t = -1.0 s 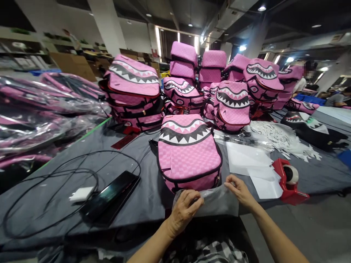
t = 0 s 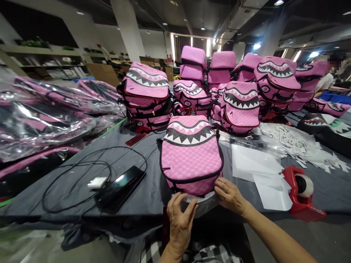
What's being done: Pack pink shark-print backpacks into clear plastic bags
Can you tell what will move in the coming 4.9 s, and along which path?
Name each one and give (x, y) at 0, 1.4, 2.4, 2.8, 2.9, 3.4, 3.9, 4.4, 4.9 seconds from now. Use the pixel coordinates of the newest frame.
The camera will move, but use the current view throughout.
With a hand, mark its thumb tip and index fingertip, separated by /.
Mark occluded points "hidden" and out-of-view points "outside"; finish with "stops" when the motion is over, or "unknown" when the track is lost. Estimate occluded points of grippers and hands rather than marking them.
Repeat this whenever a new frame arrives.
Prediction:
translucent white wrapping sheet: (202, 204) (199, 161) (198, 187) (200, 195) (198, 195) (200, 197) (199, 200) (199, 202) (209, 197)
left hand: (193, 202)/(196, 198) (171, 156)/(184, 149) (181, 188)/(188, 180) (190, 203)/(190, 200) (188, 199)/(189, 197) (192, 201)/(188, 201) (187, 208)/(187, 211) (182, 206)/(188, 209) (196, 197)/(200, 197)
right hand: (219, 192)/(212, 190) (215, 164)/(221, 159) (214, 176)/(210, 184) (214, 193)/(208, 185) (212, 189)/(208, 185) (207, 192)/(209, 191) (210, 193)/(210, 195) (216, 191)/(217, 193) (223, 200)/(222, 200)

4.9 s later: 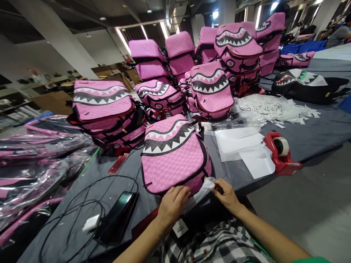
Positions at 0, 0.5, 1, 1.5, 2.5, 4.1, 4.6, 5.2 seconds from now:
translucent white wrapping sheet: (200, 193) (202, 189) (202, 192) (203, 188) (193, 198) (209, 191) (209, 183) (206, 175)
left hand: (185, 200)/(189, 198) (197, 195)/(202, 191) (203, 199)/(204, 200) (203, 199)/(201, 198) (179, 206)/(184, 201) (207, 197)/(206, 203) (207, 191)/(214, 188) (208, 186)/(208, 184)
right hand: (215, 189)/(214, 189) (205, 173)/(209, 175) (205, 184)/(204, 181) (205, 172)/(210, 176) (202, 194)/(205, 189) (206, 181)/(211, 177) unknown

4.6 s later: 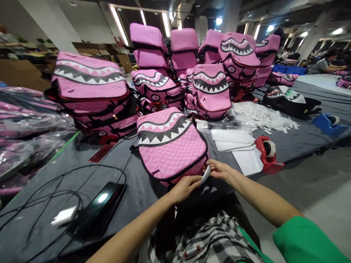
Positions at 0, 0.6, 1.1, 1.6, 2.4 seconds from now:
pink shark-print backpack: (171, 148) (169, 146) (163, 143) (165, 144) (170, 145)
translucent white wrapping sheet: (206, 175) (200, 169) stops
left hand: (203, 182)/(209, 180) (205, 177)/(203, 177) (201, 180)/(199, 174) (202, 179)/(199, 174) (204, 177)/(203, 175)

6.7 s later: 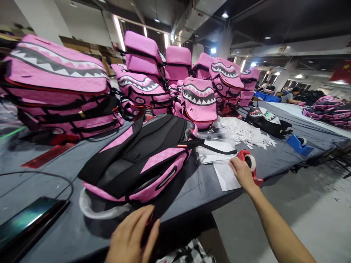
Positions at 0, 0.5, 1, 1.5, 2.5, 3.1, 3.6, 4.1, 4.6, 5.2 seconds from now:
translucent white wrapping sheet: (228, 175) (207, 231) (184, 221) (193, 221) (169, 221) (164, 238) (168, 248) (151, 260) (140, 262) (144, 245)
left hand: (151, 225)/(152, 208) (204, 221)/(198, 220) (170, 210)/(180, 210) (148, 212)/(150, 211) (143, 221)/(153, 227) unknown
right hand: (229, 164)/(229, 167) (207, 204)/(206, 198) (184, 205)/(188, 198) (182, 212)/(197, 212) (140, 208)/(157, 204) (138, 206)/(154, 202) (137, 194)/(144, 196) (137, 209)/(134, 209) (132, 209)/(131, 214) (136, 213)/(134, 208)

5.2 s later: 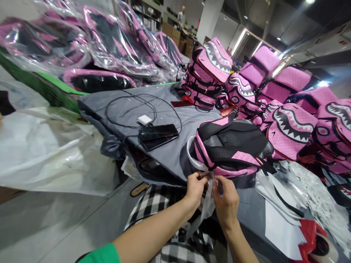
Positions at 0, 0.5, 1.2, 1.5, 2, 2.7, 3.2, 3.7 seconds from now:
translucent white wrapping sheet: (205, 206) (207, 215) (205, 211) (209, 201) (216, 208) (212, 209) (209, 211) (214, 207)
left hand: (211, 176)/(209, 174) (210, 176)/(208, 182) (211, 177)/(208, 179) (216, 177)/(215, 176) (221, 185)/(216, 180) (217, 186)/(210, 185) (217, 185)/(211, 182) (221, 186)/(217, 183)
right hand: (213, 181)/(212, 177) (215, 176)/(210, 180) (215, 177)/(212, 181) (215, 175)/(213, 181) (223, 183)/(219, 183) outside outside (219, 182)/(219, 188)

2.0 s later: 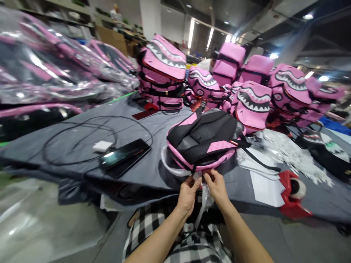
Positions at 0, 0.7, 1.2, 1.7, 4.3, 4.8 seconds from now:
pink shark-print backpack: (203, 140) (203, 140) (203, 140) (203, 140) (214, 153) (213, 149)
left hand: (202, 177)/(200, 174) (201, 179)/(196, 180) (201, 178)/(197, 177) (204, 177)/(201, 176) (198, 104)/(196, 108) (184, 109)/(181, 114)
right hand: (205, 174)/(203, 175) (303, 202)/(300, 209) (291, 206)/(293, 220) (201, 175)/(203, 180) (230, 159)/(226, 159) (186, 122)/(188, 125)

